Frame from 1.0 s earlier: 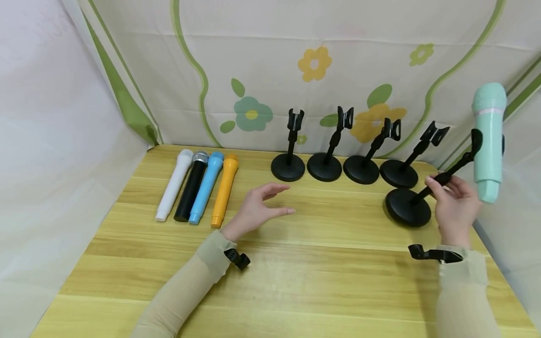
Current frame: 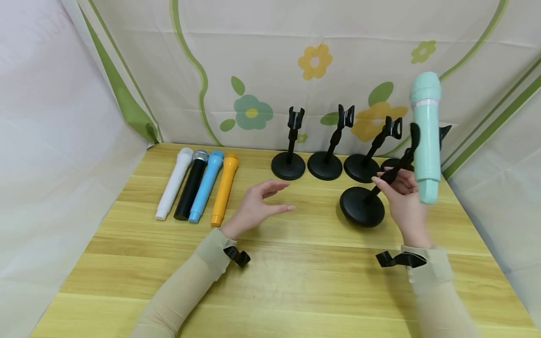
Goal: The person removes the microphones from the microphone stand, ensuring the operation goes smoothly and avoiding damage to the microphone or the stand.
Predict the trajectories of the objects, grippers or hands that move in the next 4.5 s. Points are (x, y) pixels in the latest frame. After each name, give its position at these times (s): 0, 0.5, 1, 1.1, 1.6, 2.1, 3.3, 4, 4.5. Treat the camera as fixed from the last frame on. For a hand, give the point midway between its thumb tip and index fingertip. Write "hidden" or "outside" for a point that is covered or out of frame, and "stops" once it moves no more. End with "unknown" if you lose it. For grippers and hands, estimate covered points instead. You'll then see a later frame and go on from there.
mint green microphone: (427, 136) (383, 143) (348, 148) (345, 149) (333, 149) (330, 145) (330, 145) (329, 146) (329, 138)
black microphone stand: (385, 180) (355, 184) (329, 188) (325, 189) (318, 187) stops
left hand: (291, 196) (291, 194) (290, 191) (289, 190) (290, 189) (290, 186) (326, 126) (333, 126) (331, 119)
right hand: (382, 173) (351, 180) (324, 186) (320, 186) (312, 185) (311, 183) (314, 180) stops

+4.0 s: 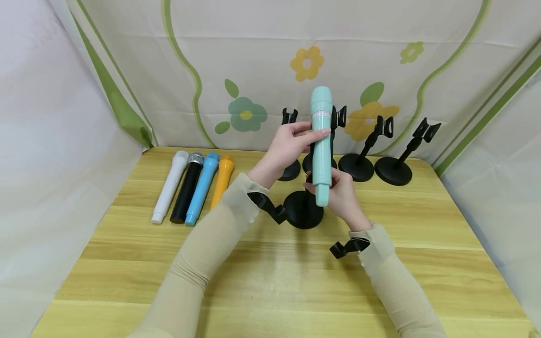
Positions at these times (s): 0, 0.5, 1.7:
mint green microphone: (321, 146) (321, 138) (321, 126)
left hand: (325, 127) (323, 120) (324, 106)

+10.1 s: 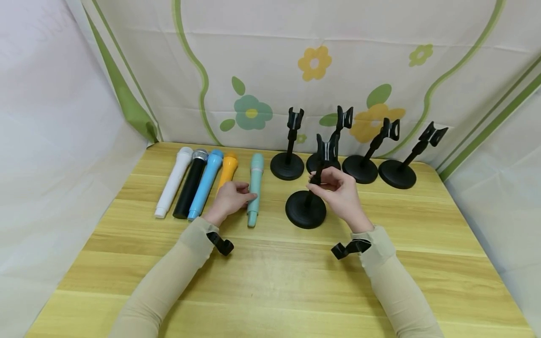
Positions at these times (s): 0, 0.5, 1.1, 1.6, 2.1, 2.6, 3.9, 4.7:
mint green microphone: (255, 190) (256, 178) stops
left hand: (251, 190) (253, 170) (285, 155) (311, 158) (324, 161) (327, 160) (326, 163) (321, 173)

